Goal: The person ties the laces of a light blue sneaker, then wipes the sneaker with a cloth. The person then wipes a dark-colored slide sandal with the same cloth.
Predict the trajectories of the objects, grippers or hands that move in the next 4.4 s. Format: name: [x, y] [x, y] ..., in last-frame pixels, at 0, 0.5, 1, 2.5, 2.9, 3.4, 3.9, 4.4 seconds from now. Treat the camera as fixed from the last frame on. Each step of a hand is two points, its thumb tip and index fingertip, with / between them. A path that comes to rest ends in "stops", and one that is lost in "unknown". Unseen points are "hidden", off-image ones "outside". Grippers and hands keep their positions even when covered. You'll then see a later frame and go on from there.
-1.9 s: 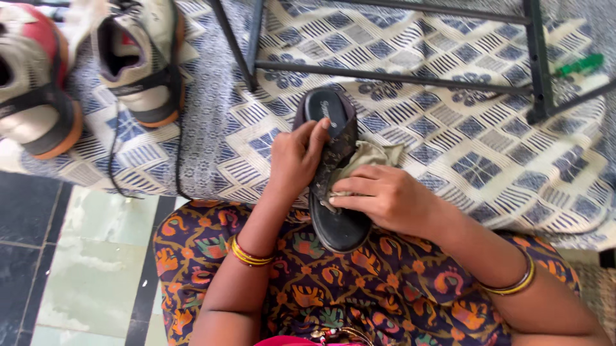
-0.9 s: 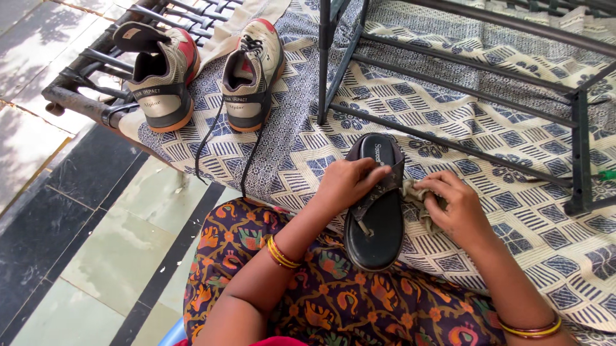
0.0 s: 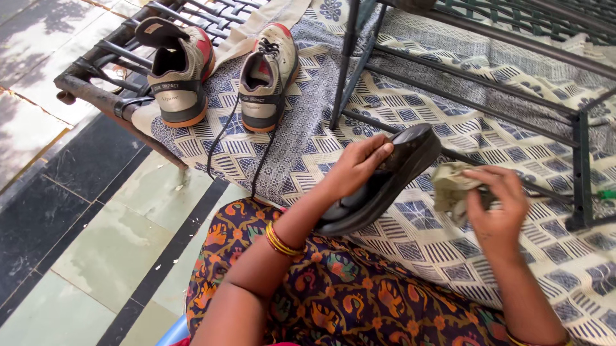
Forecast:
black slide sandal: [381, 185] [378, 191] [384, 195] [350, 188] [365, 171] [353, 188] [361, 188] [378, 197]
beige wiping cloth: [454, 189] [419, 142] [430, 145] [386, 168] [361, 198] [394, 166] [397, 184] [502, 144]
left hand: [395, 148]/[390, 154] [394, 152]/[402, 164] [393, 160]/[390, 176] [344, 136]/[355, 148] [343, 142]/[346, 136] [345, 139]/[350, 146] [350, 151]/[353, 167] [363, 161]/[359, 182]
right hand: [477, 186]/[472, 172] [423, 154]/[416, 144] [438, 153]/[433, 148] [394, 179]/[386, 177] [348, 240]/[344, 238] [406, 178]/[395, 179] [400, 185]/[399, 186] [526, 145]/[530, 127]

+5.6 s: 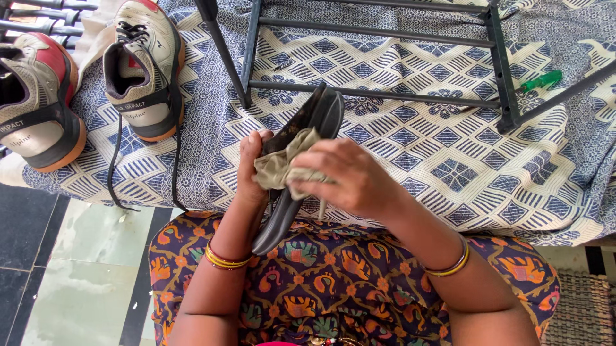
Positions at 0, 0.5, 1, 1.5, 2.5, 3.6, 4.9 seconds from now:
beige wiping cloth: [287, 165] [317, 128] [339, 115] [355, 98] [343, 106] [351, 129] [359, 179]
left hand: [254, 136]/[269, 141] [255, 145]/[268, 150] [278, 157]/[293, 165] [276, 169]/[266, 185] [272, 151]/[270, 177] [305, 168]/[284, 184] [296, 158]/[284, 180]
right hand: [299, 188]/[292, 180] [308, 176]/[300, 165] [319, 154]/[312, 141] [354, 117]/[346, 102] [331, 135]/[324, 113] [346, 143]/[343, 129] [341, 165]/[341, 154]

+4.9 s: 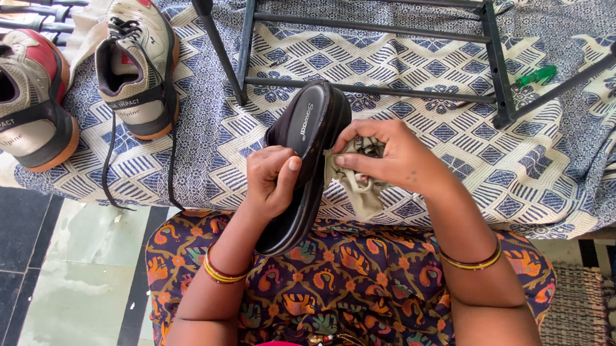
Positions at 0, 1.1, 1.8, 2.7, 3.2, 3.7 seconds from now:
beige wiping cloth: [358, 175] [366, 122] [362, 122] [337, 184] [360, 148] [358, 154]
left hand: [295, 154]/[282, 177] [297, 154]/[285, 179] [306, 160]/[290, 182] [293, 154]/[285, 176] [302, 162]/[287, 183] [311, 172]/[288, 188]
right hand: [340, 161]/[339, 150] [352, 148]/[344, 134] [350, 154]/[341, 138] [332, 176]/[325, 170] [347, 145]/[347, 139] [353, 140]/[356, 133]

